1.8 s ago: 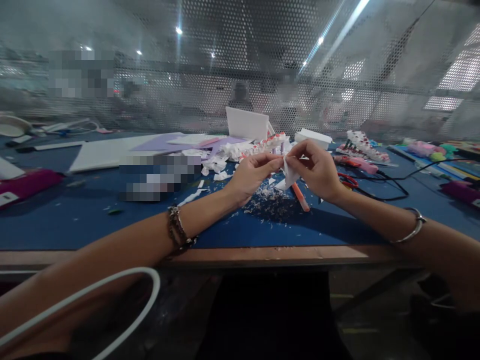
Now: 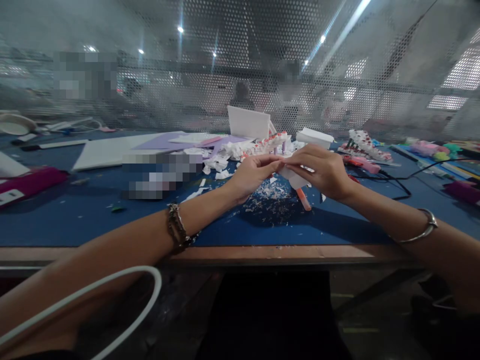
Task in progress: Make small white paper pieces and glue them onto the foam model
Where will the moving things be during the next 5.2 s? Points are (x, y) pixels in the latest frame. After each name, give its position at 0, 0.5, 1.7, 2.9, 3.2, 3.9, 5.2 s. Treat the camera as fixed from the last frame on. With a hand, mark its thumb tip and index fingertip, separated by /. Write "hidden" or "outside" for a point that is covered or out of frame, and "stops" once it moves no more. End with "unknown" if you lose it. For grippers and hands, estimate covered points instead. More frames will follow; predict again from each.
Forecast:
white paper piece: (294, 177) (299, 179) (295, 181) (297, 185) (300, 187) (302, 185) (299, 187)
right hand: (291, 168)/(283, 168) (289, 164)/(292, 164) (290, 159)/(294, 158) (291, 163)/(284, 160) (291, 163)/(288, 164) (291, 159)/(292, 158) (287, 160)/(295, 159)

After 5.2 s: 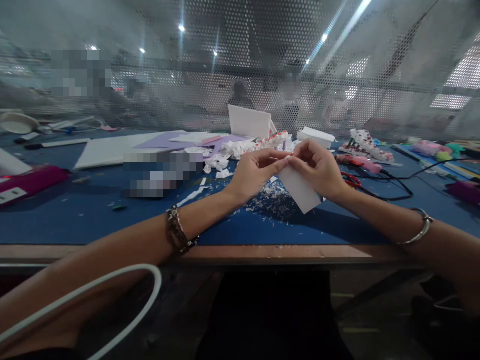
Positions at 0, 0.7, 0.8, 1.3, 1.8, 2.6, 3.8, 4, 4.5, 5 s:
white paper piece: (300, 187) (199, 150) (202, 162) (217, 163) (283, 178) (291, 176) (295, 173) stops
left hand: (291, 162)/(292, 156) (203, 143)/(199, 143) (204, 151)/(200, 152) (217, 137)/(216, 138) (287, 166)/(288, 166) (284, 162)/(286, 165) (291, 172)/(296, 165) (290, 168)/(295, 165) (284, 161)/(288, 156) (285, 160)/(286, 158)
right hand: (288, 160)/(296, 159) (292, 165)/(288, 156) (292, 165)/(288, 157) (291, 166)/(287, 159) (284, 169)/(283, 157) (289, 168)/(285, 166) (290, 165)/(297, 166) (291, 164)/(297, 166) (292, 157)/(296, 161) (291, 159)/(296, 161)

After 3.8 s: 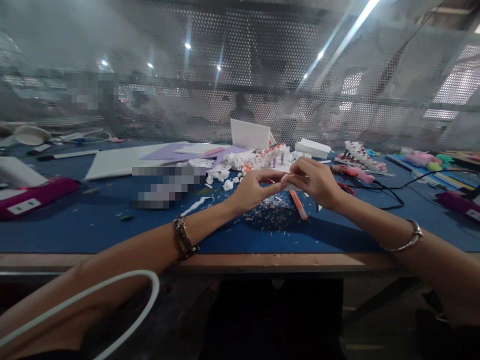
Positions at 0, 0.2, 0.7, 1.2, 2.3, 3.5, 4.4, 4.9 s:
white paper piece: (290, 185) (292, 185) (293, 186) (293, 186) (284, 180) (287, 182) (297, 192) (296, 192)
left hand: (286, 185)/(292, 178) (285, 180)/(291, 177) (280, 174)/(284, 170) (281, 173)/(283, 171) (281, 176)/(283, 176) (283, 178)/(284, 178) (283, 179)/(286, 177) (282, 181)/(281, 179)
right hand: (286, 178)/(292, 178) (286, 177)/(293, 178) (287, 171)/(291, 174) (286, 172)/(291, 174) (289, 182)/(280, 178) (288, 178)/(288, 178) stops

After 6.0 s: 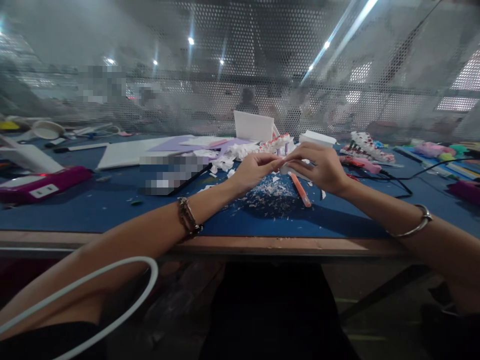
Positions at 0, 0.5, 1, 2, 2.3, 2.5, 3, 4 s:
white paper piece: (287, 167) (291, 169) (295, 170) (286, 177) (288, 170) (290, 170) (290, 172) (292, 167)

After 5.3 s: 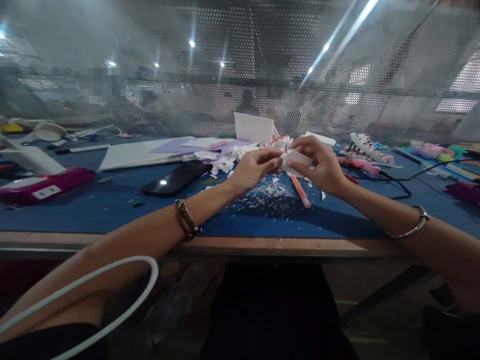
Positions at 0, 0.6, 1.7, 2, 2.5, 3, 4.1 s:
right hand: (290, 165)/(289, 151) (294, 165)/(285, 161) (289, 164)/(292, 163) (288, 165)/(295, 164) (293, 165)/(287, 157) (295, 169)/(284, 163) (288, 169)/(296, 166)

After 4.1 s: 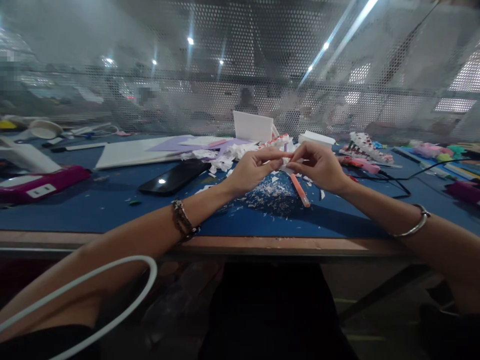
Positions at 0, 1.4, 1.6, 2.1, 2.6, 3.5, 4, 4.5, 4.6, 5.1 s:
white paper piece: (287, 163) (285, 167) (285, 165) (285, 161) (287, 159) (287, 161) (281, 159) (278, 156) stops
pink hot glue gun: (362, 164) (362, 164) (362, 164) (362, 164) (362, 164) (362, 164) (362, 164) (366, 145) (366, 130) (331, 126)
left hand: (285, 162)/(292, 156) (280, 170)/(294, 153) (283, 174)/(294, 150) (282, 169)/(292, 155) (284, 169)/(291, 153) (288, 168)/(288, 161) (282, 166)/(282, 156) (278, 164)/(281, 160) (277, 163)/(281, 160) (274, 164)/(277, 162)

